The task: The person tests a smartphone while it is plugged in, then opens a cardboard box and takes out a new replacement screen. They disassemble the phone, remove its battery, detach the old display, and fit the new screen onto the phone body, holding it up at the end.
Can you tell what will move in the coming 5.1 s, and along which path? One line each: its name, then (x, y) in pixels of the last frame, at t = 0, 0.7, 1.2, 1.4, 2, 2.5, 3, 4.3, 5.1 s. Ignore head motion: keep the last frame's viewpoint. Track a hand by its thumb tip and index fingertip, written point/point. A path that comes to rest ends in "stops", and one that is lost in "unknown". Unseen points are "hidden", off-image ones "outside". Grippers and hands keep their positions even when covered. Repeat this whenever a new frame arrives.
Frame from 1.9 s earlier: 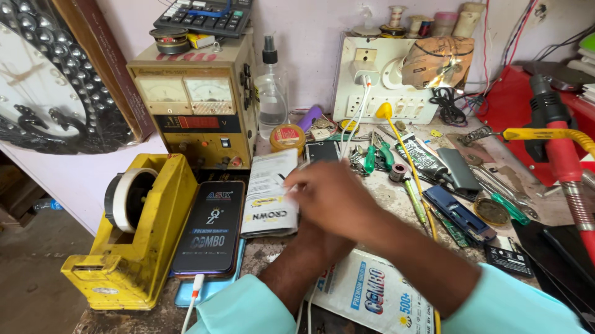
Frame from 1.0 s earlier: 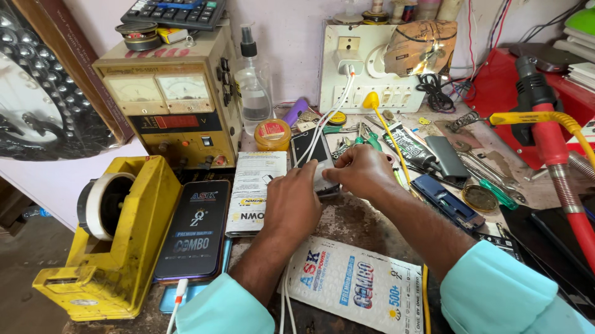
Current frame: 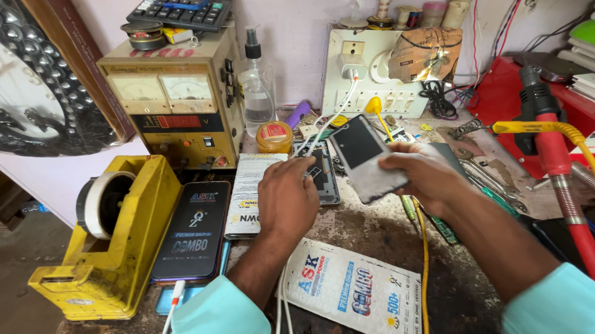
opened phone body with battery: (368, 159) (385, 200) (384, 228) stops
white ASK Combo packet: (353, 288) (353, 288) (353, 288) (353, 288) (350, 290) (431, 199) (477, 186) (495, 186) (517, 201)
pair of white charging cables: (313, 142) (313, 142) (313, 142) (313, 142) (313, 142) (325, 196) (323, 185) stops
left hand: (309, 178)/(312, 158) (356, 185)/(364, 178) (346, 196)/(334, 185) (351, 196)/(341, 181) (349, 190)/(348, 178) (314, 154)/(327, 152) (280, 132)/(269, 119) (340, 211)/(338, 196) (358, 317)/(367, 296)
right hand: (380, 160)/(377, 151) (409, 246)/(395, 211) (394, 266)/(395, 222) (397, 264)/(392, 219) (359, 330)/(359, 260) (450, 218)/(448, 193) (514, 220)/(512, 191) (491, 216)/(503, 223) (493, 322)/outside

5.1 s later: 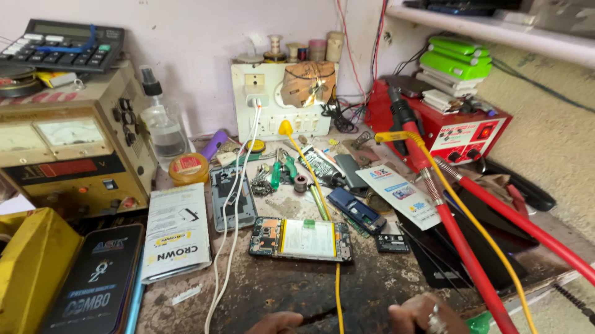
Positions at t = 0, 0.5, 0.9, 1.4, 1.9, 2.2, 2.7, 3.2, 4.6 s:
yellow and green cardboard box: hidden hidden hidden hidden (419, 121) (338, 294) (327, 302) (335, 310) (317, 287)
left hand: (299, 329)/(306, 306) (297, 327)/(303, 306) (311, 329)/(306, 309) (320, 323)/(310, 304) (268, 307)/(263, 270) (241, 332)/(239, 266) outside/(212, 284) outside/(219, 276) (285, 316)/(247, 229)
right hand: (403, 299)/(412, 317) (391, 296)/(400, 307) (439, 196)/(447, 187) (414, 185)/(423, 167) (423, 204)/(446, 180) outside/(305, 325) (411, 331)/(422, 278) outside/(417, 278) (369, 310)/(349, 294)

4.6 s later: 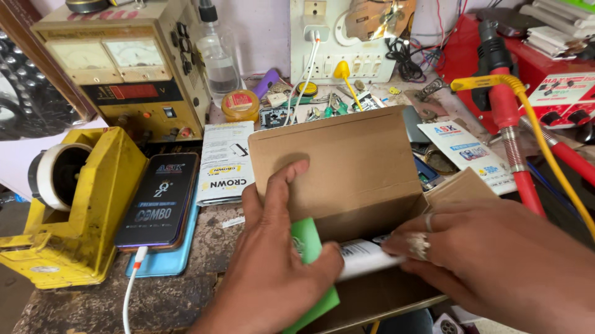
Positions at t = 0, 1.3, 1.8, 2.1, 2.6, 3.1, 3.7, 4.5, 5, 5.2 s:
yellow and green cardboard box: (358, 237) (389, 219) (342, 189) stops
white and teal NIVO sleeve: (367, 258) (415, 97) (382, 189) (429, 218) (424, 214) (420, 209) (421, 202) (409, 210) outside (546, 108)
replacement phone screen: hidden hidden (383, 172) (433, 209) (439, 197) (497, 132) (507, 129) (415, 181) hidden hidden
left hand: (327, 256)/(295, 169) (373, 204)/(341, 139) (444, 225)/(365, 134) (452, 246)/(380, 141) (435, 249)/(371, 138) (426, 258)/(377, 132) (435, 257)/(450, 156) (423, 243)/(349, 129) (390, 230)/(315, 127) (337, 242)/(299, 162)
right hand: (413, 267)/(393, 248) (463, 142)/(456, 117) (438, 251)/(423, 194) (511, 219)/(490, 185) (468, 212)/(464, 197) outside/(588, 94) outside (446, 207)/(445, 180) outside outside

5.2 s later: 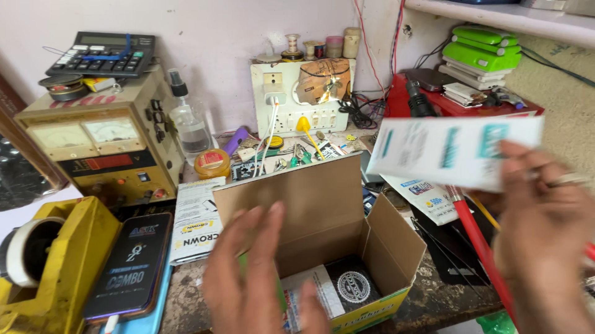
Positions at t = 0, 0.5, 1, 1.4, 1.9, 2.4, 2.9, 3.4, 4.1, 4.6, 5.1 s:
yellow and green cardboard box: (321, 255) (320, 263) (328, 280) (332, 275) (331, 277) (342, 282) (440, 234) hidden hidden hidden hidden
white and teal NIVO sleeve: (456, 151) (389, 177) (332, 200) (332, 200) (332, 200) (332, 200) (332, 200) (332, 200) (335, 201) (325, 180) (285, 172)
left hand: (303, 285)/(260, 216) (260, 301)/(228, 236) (265, 300)/(252, 245) (250, 309)/(268, 259) (285, 329)/(284, 294) (273, 305)/(250, 268) (243, 238)/(264, 195) (314, 236)/(305, 202) (281, 212)/(286, 188) (287, 205)/(262, 166) (260, 189)/(260, 177)
right hand: (513, 166)/(504, 153) (379, 196)/(373, 184) (387, 255)/(375, 215) (398, 292)/(382, 264) (396, 317)/(386, 280) (415, 321)/(426, 244) (491, 236)/(477, 177) (456, 201)/(465, 155) (381, 225)/(351, 185) (370, 172)/(363, 163) (347, 179)/(347, 172)

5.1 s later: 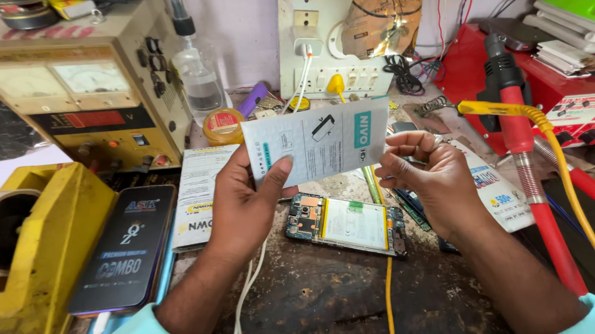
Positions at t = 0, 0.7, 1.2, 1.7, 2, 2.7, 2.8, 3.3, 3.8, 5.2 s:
white and teal NIVO sleeve: (316, 143) (291, 134) (273, 122) (267, 114) (271, 115) (261, 110) (263, 108) (265, 109) (265, 113) (295, 153)
left hand: (285, 162)/(284, 147) (268, 158)/(266, 146) (254, 146)/(248, 133) (249, 145)/(240, 131) (253, 145)/(245, 130) (245, 141)/(236, 127) (246, 142)/(238, 127) (247, 144)/(238, 127) (248, 144)/(239, 130) (311, 189)/(255, 113)
right hand: (390, 157)/(389, 148) (393, 201)/(392, 196) (401, 230)/(401, 220) (337, 176)/(336, 169) (345, 177)/(343, 169) (304, 167)/(300, 161) (329, 148)/(324, 142) (346, 183)/(346, 179) (340, 151)/(341, 148) (341, 167)/(345, 134)

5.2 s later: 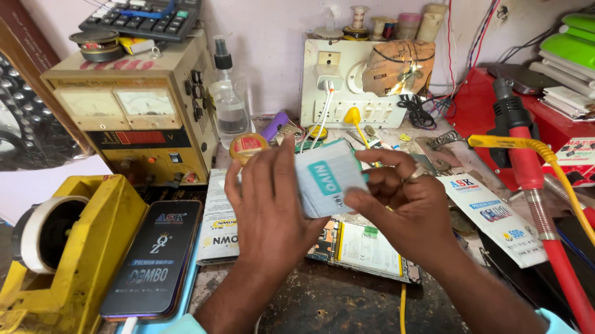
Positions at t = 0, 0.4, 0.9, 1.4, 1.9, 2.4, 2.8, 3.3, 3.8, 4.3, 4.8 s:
opened phone body with battery: (363, 249) (363, 249) (363, 249) (363, 249) (363, 249) (363, 249) (364, 252) (358, 198) (331, 190) (343, 197) (284, 170)
white and teal NIVO sleeve: (316, 178) (312, 188) (304, 194) (268, 141) (273, 134) (286, 167) (286, 167) (286, 167) (286, 167) (286, 167) hidden
replacement phone screen: hidden (356, 186) (369, 195) (468, 152) (461, 208) (471, 213) (452, 221) (435, 235) (434, 235) (430, 230) (430, 230)
left hand: (328, 213)/(283, 141) (320, 207)/(295, 155) (312, 208)/(309, 150) (294, 187)/(252, 115) (264, 125)/(245, 103) (361, 245)/(364, 187) (357, 289)/(359, 218) (354, 210)/(359, 198) (305, 162)/(356, 185) (298, 162)/(342, 180) (230, 151)/(300, 139)
right hand: (357, 193)/(362, 163) (367, 200)/(363, 188) (354, 203)/(343, 194) (489, 115)/(468, 111) (414, 140)/(396, 143) (424, 158)/(421, 157) (410, 177)/(416, 167) (405, 189)/(411, 170) (402, 186)/(411, 165) (386, 178)/(382, 168) (327, 235)/(325, 207)

